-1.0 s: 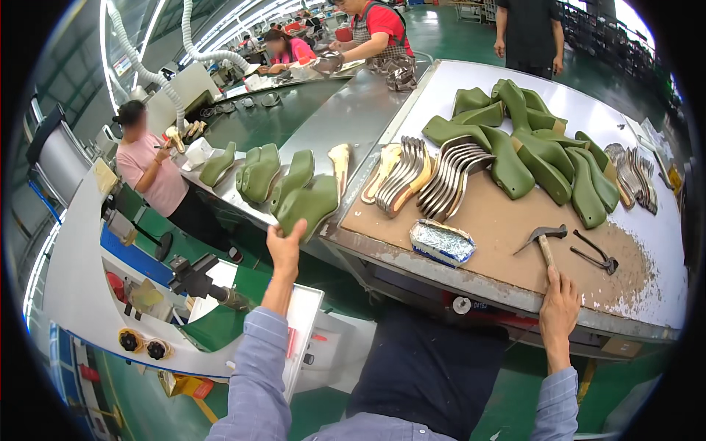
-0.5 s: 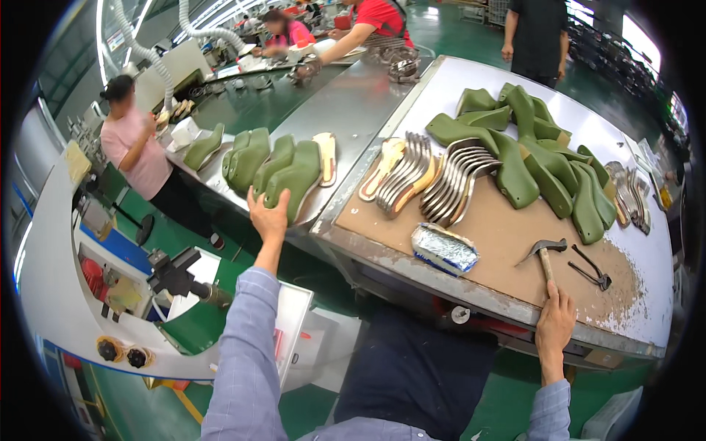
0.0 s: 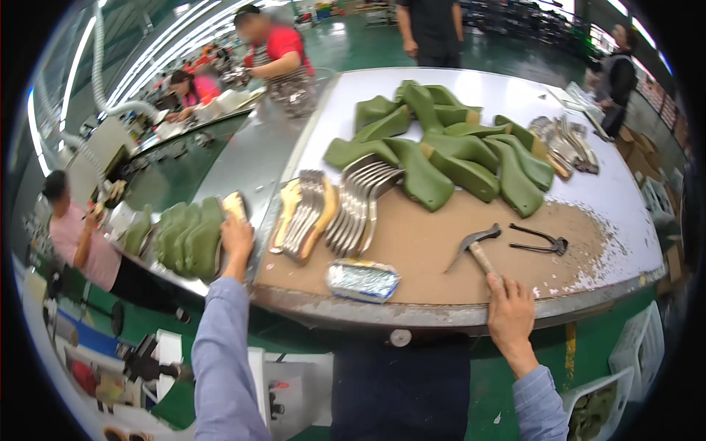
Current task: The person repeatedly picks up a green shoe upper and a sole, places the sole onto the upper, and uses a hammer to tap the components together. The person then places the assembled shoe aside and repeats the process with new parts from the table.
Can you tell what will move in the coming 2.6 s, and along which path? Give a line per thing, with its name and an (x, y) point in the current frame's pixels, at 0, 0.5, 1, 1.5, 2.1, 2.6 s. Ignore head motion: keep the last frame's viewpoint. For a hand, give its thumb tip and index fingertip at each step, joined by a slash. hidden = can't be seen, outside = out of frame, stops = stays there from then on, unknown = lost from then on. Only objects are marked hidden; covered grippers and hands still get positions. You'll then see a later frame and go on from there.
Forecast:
tan and red-brown shoe sole: (235, 212) (216, 219) (285, 349) (391, 300) (340, 335) (348, 323)
green shoe last with tan toe: (463, 174) (463, 174) (453, 183) (467, 217) (373, 379) (356, 348)
left hand: (245, 226)/(229, 215) (221, 238)/(213, 223) (285, 352)/(291, 342) (353, 298)/(389, 281) (302, 351)/(322, 307) (293, 328)/(288, 312)
right hand: (495, 296)/(494, 276) (429, 200)/(446, 167) (465, 206)/(479, 185) (471, 279)/(493, 241) (405, 387)/(416, 355) (398, 345)/(390, 325)

